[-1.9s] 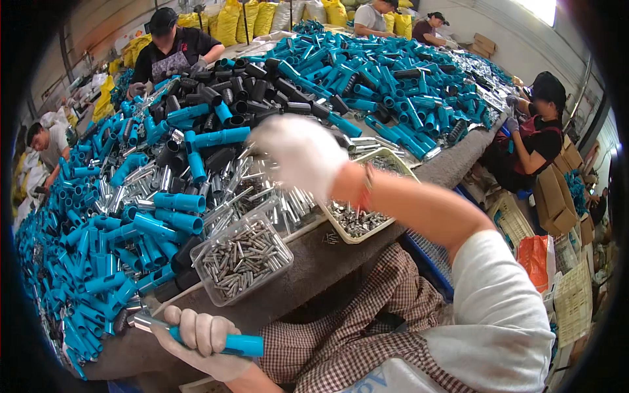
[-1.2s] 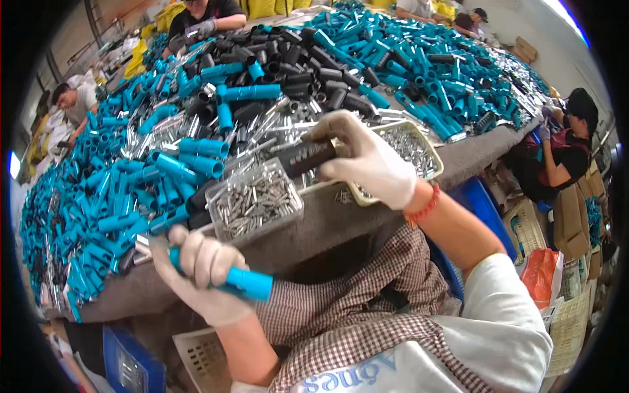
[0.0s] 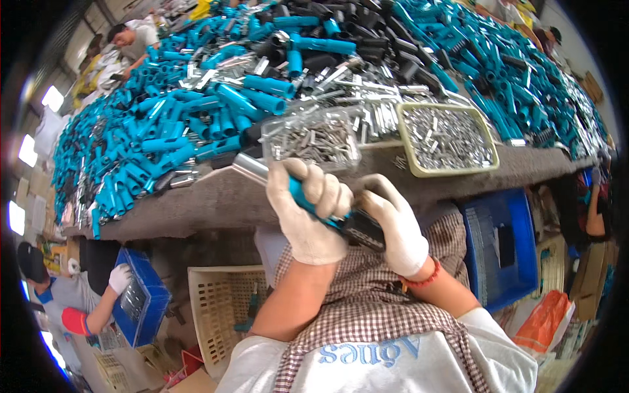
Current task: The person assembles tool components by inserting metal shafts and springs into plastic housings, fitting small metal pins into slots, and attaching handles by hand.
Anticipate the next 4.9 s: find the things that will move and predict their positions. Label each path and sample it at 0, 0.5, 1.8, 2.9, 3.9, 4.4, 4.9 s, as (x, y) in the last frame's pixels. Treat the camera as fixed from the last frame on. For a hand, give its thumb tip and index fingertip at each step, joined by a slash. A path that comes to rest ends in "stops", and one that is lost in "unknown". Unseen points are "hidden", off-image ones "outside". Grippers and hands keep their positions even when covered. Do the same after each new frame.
teal housing with steel barrel: (307, 196) (263, 185) (217, 189) (220, 183) (219, 193) (225, 204) (264, 194)
black grip sleeve: (362, 231) (316, 206) (254, 205) (255, 199) (241, 198) (267, 211) (291, 210)
left hand: (262, 160)/(295, 174) (220, 165)/(254, 162) (201, 172)/(213, 171) (203, 165)/(213, 172) (194, 172)/(207, 186) (201, 183)/(219, 188) (230, 161)/(250, 163)
right hand: (362, 200)/(350, 191) (336, 236)/(339, 192) (367, 95)/(350, 74) (376, 79)/(375, 70) (302, 215)/(296, 195) (296, 205)/(286, 175) (288, 235)/(299, 173)

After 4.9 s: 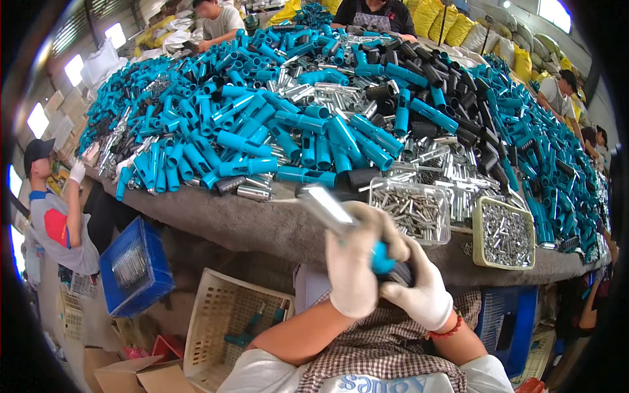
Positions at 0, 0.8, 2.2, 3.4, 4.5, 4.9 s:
teal housing with steel barrel: (374, 252) (482, 229) (469, 232) (348, 283) (315, 278) (338, 301)
black grip sleeve: (396, 274) (470, 254) (465, 256) (371, 295) (350, 299) (388, 327)
teal and black pistol handle: hidden hidden (380, 73) (408, 313) (404, 330) (411, 346)
teal and black pistol handle: hidden (333, 77) (407, 139) stops
left hand: (371, 216)/(382, 223) (320, 86)/(319, 73) (375, 74)/(372, 61) (335, 262)/(356, 277) (296, 247)/(319, 258) (320, 282)/(336, 299)
right hand: (378, 293)/(393, 235) (467, 250)/(475, 235) (450, 259)/(466, 232) (412, 333)/(419, 280) (395, 342)/(412, 313) (410, 339)/(395, 305)

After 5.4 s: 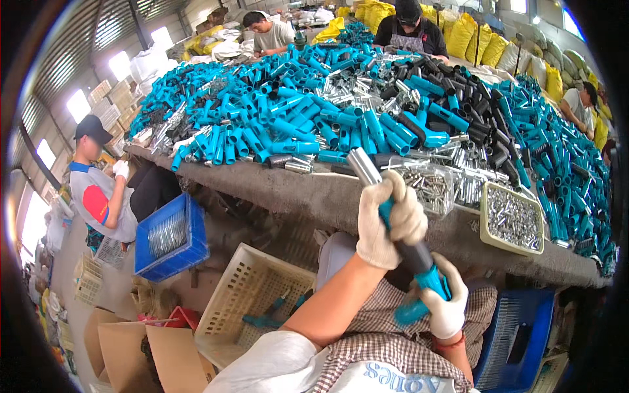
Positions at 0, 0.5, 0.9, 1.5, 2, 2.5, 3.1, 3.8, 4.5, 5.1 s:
teal housing with steel barrel: (390, 214) (370, 309) (362, 324) (362, 311) (365, 309) (368, 308) (301, 251) (279, 332) hidden hidden
black grip sleeve: (415, 254) (394, 314) (390, 327) (374, 315) (378, 314) (381, 313) (340, 277) hidden hidden hidden
teal and black pistol handle: (425, 298) (439, 321) (443, 325) (414, 319) (408, 286) (423, 334) (370, 300) (275, 346) hidden hidden
left hand: (376, 176)/(390, 202) (365, 330)/(404, 298) (379, 336)/(395, 311) (370, 316)/(387, 293) (376, 297)/(383, 273) (372, 319)/(387, 298) (336, 260)/(326, 234) (289, 324)/(278, 320) (333, 184)/(336, 174) (366, 178)/(367, 168)
right hand: (425, 298)/(425, 261) (432, 331)/(421, 307) (476, 296)/(459, 250) (481, 273)/(469, 235) (470, 287)/(458, 244) (451, 275)/(459, 235) (355, 307)/(360, 268) (438, 305)/(441, 297) (454, 229)/(456, 222) (477, 153)/(475, 144)

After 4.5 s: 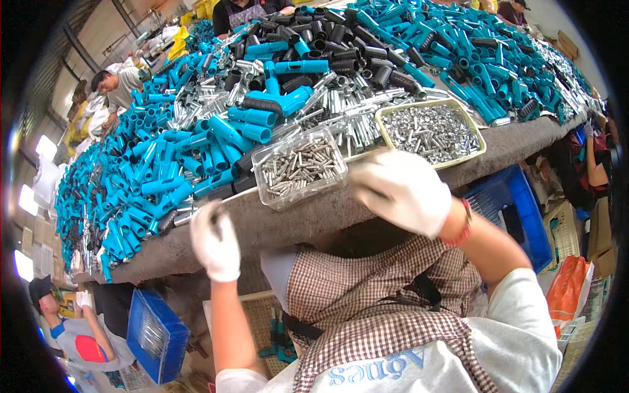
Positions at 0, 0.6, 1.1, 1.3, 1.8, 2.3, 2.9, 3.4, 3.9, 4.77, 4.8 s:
slotted steel shaft: hidden (321, 83) (476, 240) (437, 279) (428, 255) (396, 256) (379, 248) (370, 243) (355, 250) (390, 281) (391, 282)
steel barrel tube: hidden hidden hidden hidden (242, 93) (364, 259) (354, 260) (346, 260) (342, 279) (368, 296) (369, 297)
thin steel piston rod: hidden hidden hidden hidden hidden hidden hidden hidden (497, 278) (444, 244) (441, 246)
left hand: (218, 220)/(213, 209) (246, 189)/(241, 179) (237, 124)/(231, 116) (235, 102)/(223, 100) (223, 87)/(235, 92) (375, 263)/(365, 251) (386, 281)/(382, 263) (350, 253)/(348, 249) (348, 273)/(348, 256) (379, 303)/(372, 283) (380, 303)/(374, 284)
right hand: (356, 193)/(355, 183) (345, 90)/(338, 81) (478, 215)/(465, 219) (439, 261)/(428, 268) (426, 261)/(416, 251) (401, 268)/(402, 242) (395, 280)/(397, 263) (498, 273)/(497, 269) (497, 280)/(494, 278) (451, 241)/(457, 210) (446, 245)/(449, 215)

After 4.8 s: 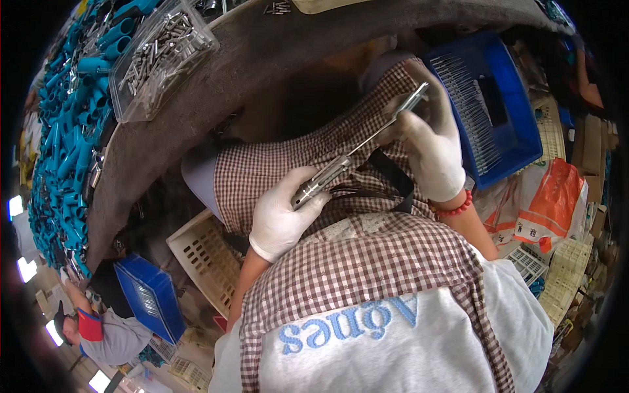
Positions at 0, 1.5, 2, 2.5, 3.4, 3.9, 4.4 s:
slotted steel shaft: (335, 168) (325, 165) (321, 160) (304, 163) (278, 165) (282, 162) (285, 154)
steel barrel tube: (308, 193) (300, 188) (301, 181) (290, 182) (265, 189) (266, 187) (269, 179)
thin steel piston rod: (397, 115) (351, 134) (335, 147) (323, 145) (287, 153) (292, 147) (297, 136)
left hand: (324, 200)/(312, 173) (326, 188)/(310, 176) (317, 183)/(301, 166) (305, 181)/(292, 166) (273, 189)/(262, 180) (276, 187)/(264, 176) (278, 182)/(264, 165)
right hand: (404, 113)/(406, 69) (344, 143)/(345, 118) (343, 135)/(330, 136) (344, 117)/(335, 113) outside outside outside

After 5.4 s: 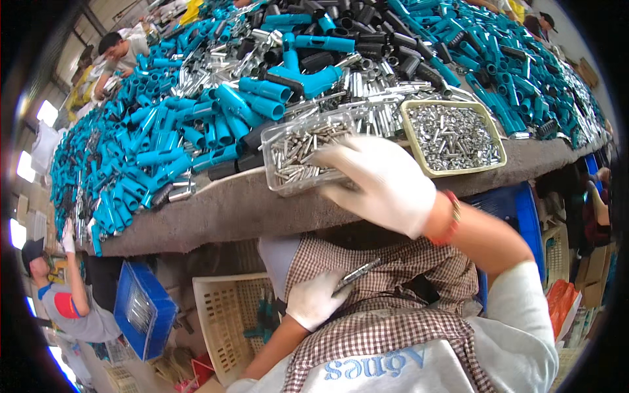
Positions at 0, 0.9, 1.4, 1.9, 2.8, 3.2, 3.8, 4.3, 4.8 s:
teal slotted housing: (265, 89) (400, 159) (385, 200) (429, 247) (382, 283) (379, 279) (389, 270) (391, 263) (383, 267)
left hand: (349, 288)/(338, 281) (342, 291)/(332, 280) (342, 291)/(332, 278) (351, 276)/(342, 263) (369, 307)/(362, 268) (368, 304)/(360, 261) (377, 291)/(368, 269) (375, 283)/(369, 258) (374, 286)/(371, 258)
right hand: (326, 187)/(323, 160) (383, 157)/(389, 123) (374, 210)/(385, 175) (436, 255)/(436, 235) (401, 281)/(393, 265) (388, 294)/(385, 266) (448, 159)/(447, 149) (450, 124)/(437, 114) (410, 270)/(409, 259)

